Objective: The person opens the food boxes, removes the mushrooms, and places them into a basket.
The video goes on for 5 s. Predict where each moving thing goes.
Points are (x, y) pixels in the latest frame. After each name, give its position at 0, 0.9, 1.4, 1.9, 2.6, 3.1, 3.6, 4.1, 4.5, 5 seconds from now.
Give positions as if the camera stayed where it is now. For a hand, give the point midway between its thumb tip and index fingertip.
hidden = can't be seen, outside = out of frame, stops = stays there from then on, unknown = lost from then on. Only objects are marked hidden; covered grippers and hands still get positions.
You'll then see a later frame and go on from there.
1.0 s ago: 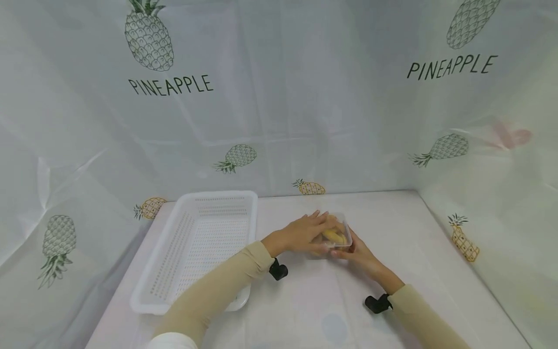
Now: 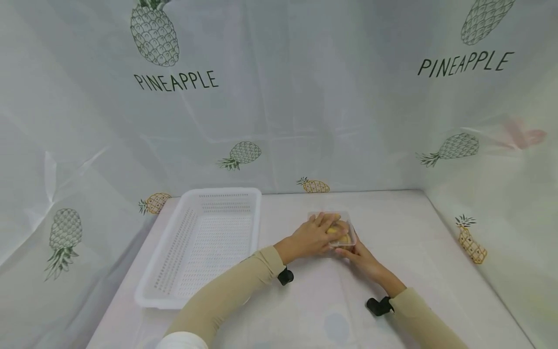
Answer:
clear plastic box lid: (332, 228) (334, 229) (333, 222) (327, 209) (325, 194) (323, 194) (323, 200) (324, 205) (324, 198) (319, 197)
left hand: (344, 242) (346, 242) (346, 234) (340, 211) (319, 183) (310, 182) (306, 196) (308, 206) (307, 202) (307, 188)

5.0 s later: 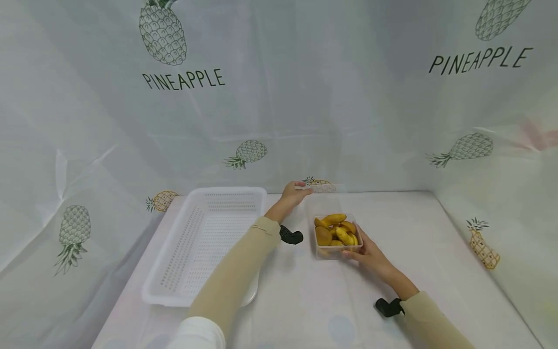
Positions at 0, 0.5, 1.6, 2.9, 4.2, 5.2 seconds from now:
yellow mushroom: (344, 236) (344, 236) (347, 236) (347, 228) (280, 200) (246, 224)
left hand: (313, 188) (340, 202) (349, 237) (344, 224) (270, 197) (217, 214)

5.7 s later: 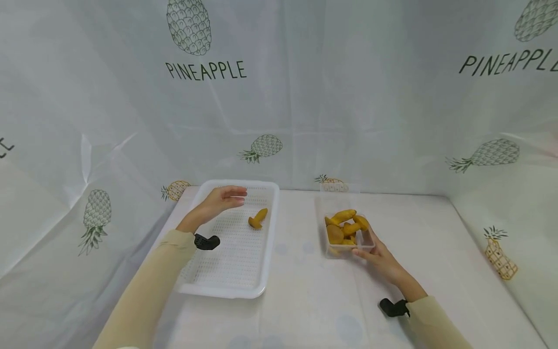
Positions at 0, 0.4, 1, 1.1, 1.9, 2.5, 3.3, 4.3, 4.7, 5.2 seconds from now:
yellow mushroom: (342, 216) (342, 216) (342, 216) (342, 216) (345, 214) (345, 213) (341, 207) (285, 186) (264, 187) (248, 195)
left hand: (243, 198) (276, 190) (328, 200) (335, 203) (352, 216) (352, 215) (351, 203) (291, 181) (267, 182) (250, 190)

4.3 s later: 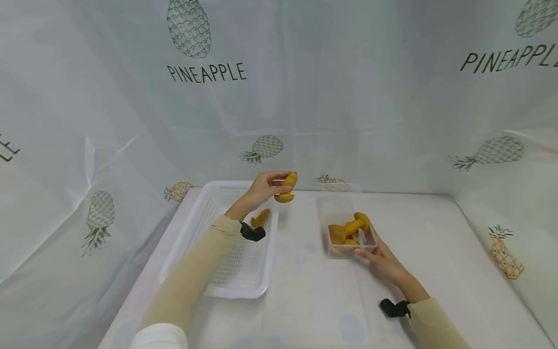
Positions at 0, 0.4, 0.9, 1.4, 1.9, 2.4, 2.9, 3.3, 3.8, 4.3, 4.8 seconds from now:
yellow mushroom: (287, 186) (266, 187) (250, 195) (243, 210) (250, 218) stops
left hand: (292, 181) (269, 183) (252, 190) (244, 200) (245, 195) (269, 187) (310, 186) (340, 198) (367, 215) (370, 222) (368, 225)

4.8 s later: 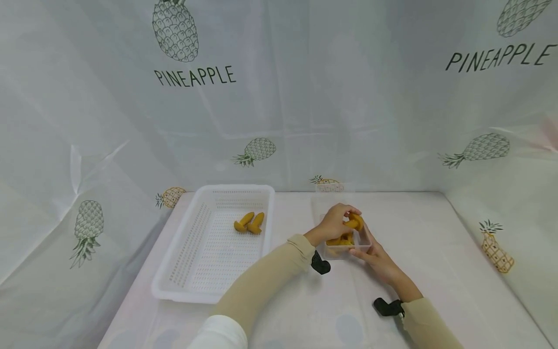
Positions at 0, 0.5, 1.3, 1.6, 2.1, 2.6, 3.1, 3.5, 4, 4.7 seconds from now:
yellow mushroom: (353, 223) (353, 222) (354, 214) (354, 206) (328, 194) (299, 186) (265, 188) (244, 196) (230, 208) (222, 217)
left hand: (361, 225) (361, 224) (362, 212) (362, 203) (335, 189) (303, 179) (268, 182) (246, 190) (232, 202) (238, 204)

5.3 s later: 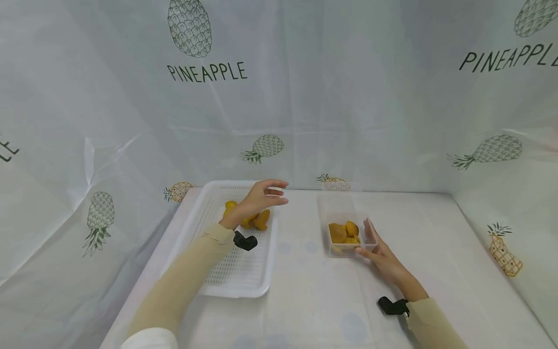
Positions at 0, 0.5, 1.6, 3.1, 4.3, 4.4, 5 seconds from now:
yellow mushroom: (337, 233) (337, 233) (338, 232) (329, 208) (262, 202) (259, 204) (240, 227)
left hand: (288, 194) (334, 214) (347, 236) (336, 207) (264, 199) (262, 202) (243, 229)

